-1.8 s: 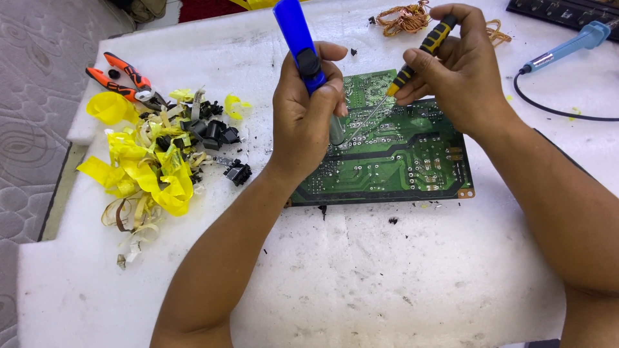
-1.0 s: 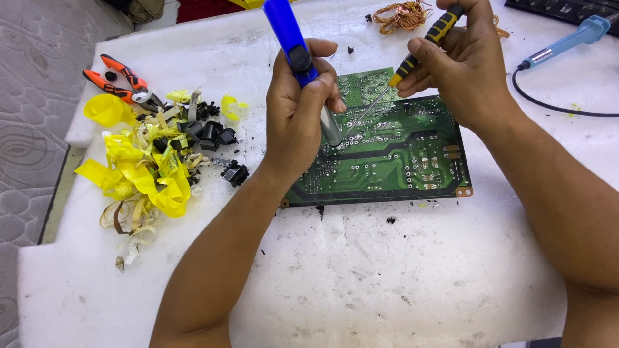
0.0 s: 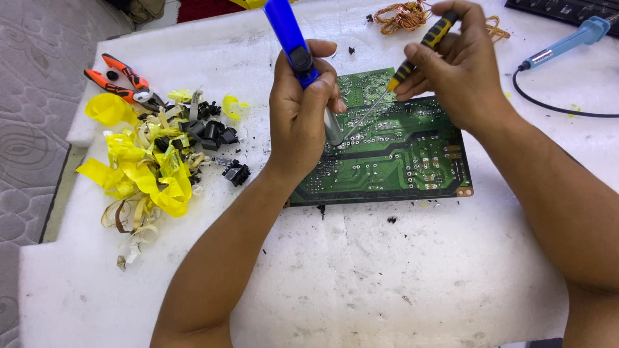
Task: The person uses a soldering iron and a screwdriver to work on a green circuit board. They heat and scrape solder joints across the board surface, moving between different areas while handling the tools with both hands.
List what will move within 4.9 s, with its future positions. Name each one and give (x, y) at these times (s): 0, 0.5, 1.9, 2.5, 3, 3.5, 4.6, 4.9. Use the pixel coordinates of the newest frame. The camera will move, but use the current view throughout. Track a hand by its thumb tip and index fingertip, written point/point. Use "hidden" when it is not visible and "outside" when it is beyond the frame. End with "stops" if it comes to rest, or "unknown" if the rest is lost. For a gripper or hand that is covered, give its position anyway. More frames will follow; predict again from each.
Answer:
yellow and black screwdriver: (399, 77) (402, 76) (407, 72) (414, 67) stops
right hand: (407, 49)/(433, 17) (412, 46)/(435, 14) (418, 41)/(440, 13) (426, 33)/(449, 4) (421, 38)/(441, 9) (423, 39)/(443, 11) (426, 32)/(447, 4) (423, 36)/(442, 5)

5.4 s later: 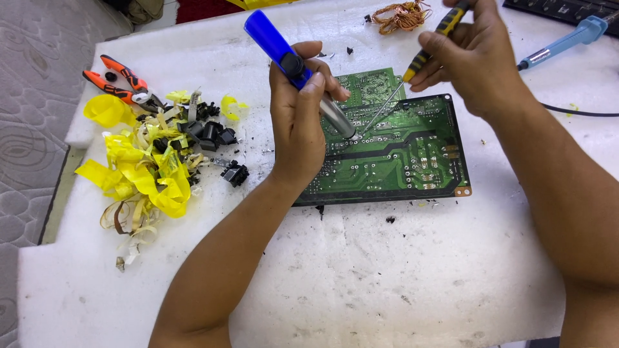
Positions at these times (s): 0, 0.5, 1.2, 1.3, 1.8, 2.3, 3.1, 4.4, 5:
left hand: (316, 77)/(319, 50) (313, 73)/(316, 48) (309, 58)/(301, 62) (309, 57)/(299, 61) (306, 50)/(295, 56) (297, 54)/(278, 45) (308, 64)/(297, 58) (310, 65)/(296, 62) (306, 72)/(298, 66)
right hand: (424, 38)/(442, 12) (426, 32)/(446, 5) (430, 30)/(451, 10) (429, 33)/(449, 10) (417, 42)/(437, 14) (415, 42)/(438, 11) (416, 41)/(438, 11) (414, 43)/(438, 14) (411, 47)/(442, 4)

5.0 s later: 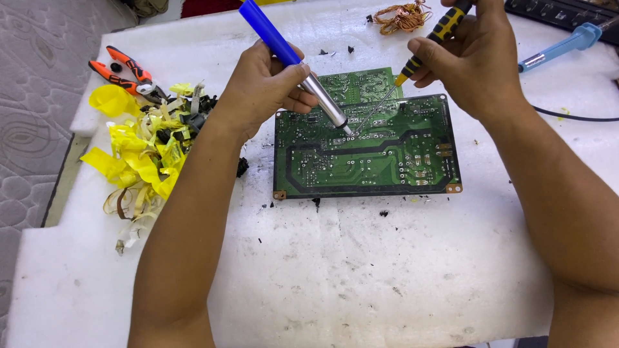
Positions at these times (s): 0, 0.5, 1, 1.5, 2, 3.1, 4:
blue and silver desoldering pump: (297, 69) (279, 92) (279, 97) stops
yellow and black screwdriver: (409, 71) (407, 63) (430, 90) (436, 87) (434, 90) (429, 92) (429, 96)
left hand: (309, 65)/(301, 59) (286, 90)/(281, 82) (285, 97)/(283, 82) (288, 101)/(288, 91) (288, 102)/(289, 92) stops
right hand: (413, 44)/(444, 3) (415, 35)/(420, 22) (454, 66)/(481, 45) (465, 60)/(489, 44) (461, 65)/(484, 46) (458, 67)/(481, 51) (457, 74)/(475, 54)

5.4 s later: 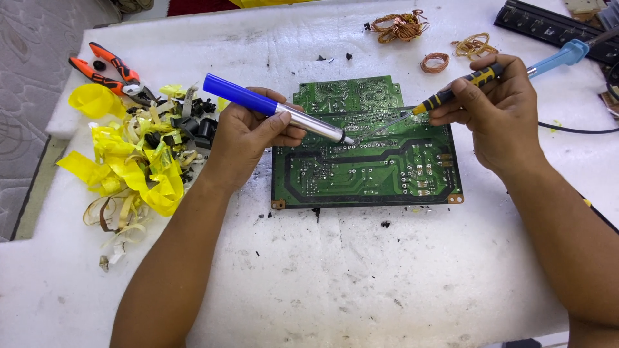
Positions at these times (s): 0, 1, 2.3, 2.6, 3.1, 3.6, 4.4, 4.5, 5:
blue and silver desoldering pump: (279, 110) (279, 110) (282, 113) (282, 113) (281, 112) (278, 110) (283, 111) (282, 110) (293, 116)
yellow and black screwdriver: (427, 105) (423, 109) (429, 107) (435, 101) (425, 111) (444, 94) (435, 101) (442, 97) (449, 104)
left hand: (288, 117)/(285, 103) (287, 117)/(285, 105) (291, 119)/(290, 105) (291, 119)/(289, 105) (290, 120)/(290, 105) (289, 115)/(289, 105) (292, 115)/(291, 104) (290, 116)/(291, 104) (302, 123)/(303, 110)
right hand: (456, 85)/(476, 67) (452, 87)/(470, 71) (456, 87)/(475, 67) (465, 79)/(485, 62) (453, 90)/(470, 70) (481, 69)/(501, 55) (464, 77)/(485, 60) (475, 72)/(495, 56) (477, 75)/(496, 56)

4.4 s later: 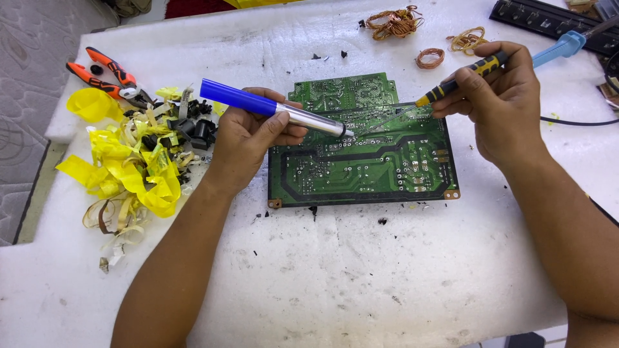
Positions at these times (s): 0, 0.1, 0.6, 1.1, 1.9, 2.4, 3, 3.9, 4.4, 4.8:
blue and silver desoldering pump: (278, 110) (277, 109) (288, 115) (293, 117) (297, 120) (297, 121) (301, 123) (294, 121) (277, 112) (274, 109)
yellow and black screwdriver: (430, 97) (437, 92) (444, 99) (452, 93) (454, 94) (456, 93) (449, 96) (442, 100) (446, 87) (447, 82)
left hand: (287, 114)/(286, 103) (285, 115)/(285, 103) (296, 122)/(297, 109) (300, 125)/(303, 110) (305, 128)/(306, 113) (305, 129)/(305, 115) (310, 131)/(307, 115) (303, 129)/(300, 114) (287, 115)/(283, 104) (284, 112)/(280, 103)
right hand: (459, 72)/(479, 54) (470, 66)/(490, 49) (472, 69)/(491, 49) (485, 62)/(507, 41) (486, 61)/(506, 43) (489, 60)/(510, 41) (480, 62)/(500, 44) (471, 70)/(492, 50) (489, 55)/(506, 43) (496, 50)/(510, 40)

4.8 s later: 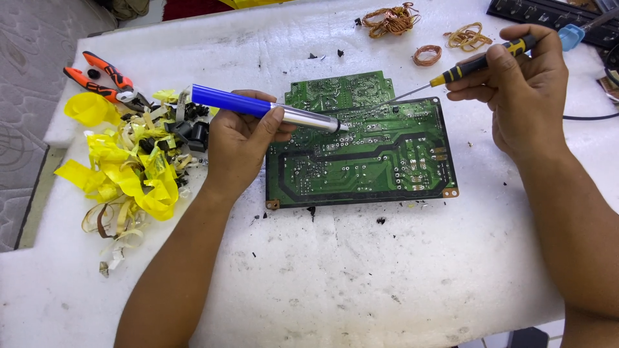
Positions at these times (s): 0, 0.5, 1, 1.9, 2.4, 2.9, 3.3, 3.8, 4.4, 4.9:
yellow and black screwdriver: (444, 79) (428, 89) (429, 87) (438, 89) (440, 94) (431, 95) (422, 97) stops
left hand: (280, 113)/(276, 104) (275, 110)/(271, 99) (286, 119)/(281, 106) (257, 99)/(260, 90) (259, 98)/(255, 85) (263, 99)/(264, 89) (263, 99)/(264, 90) (258, 97)/(258, 86) (249, 94)/(256, 83) (249, 94)/(256, 84)
right hand: (492, 47)/(507, 36) (473, 58)/(480, 49) (468, 60)/(479, 48) (476, 57)/(485, 44) (476, 58)/(482, 45) (465, 63)/(473, 51) (458, 67)/(466, 56) stops

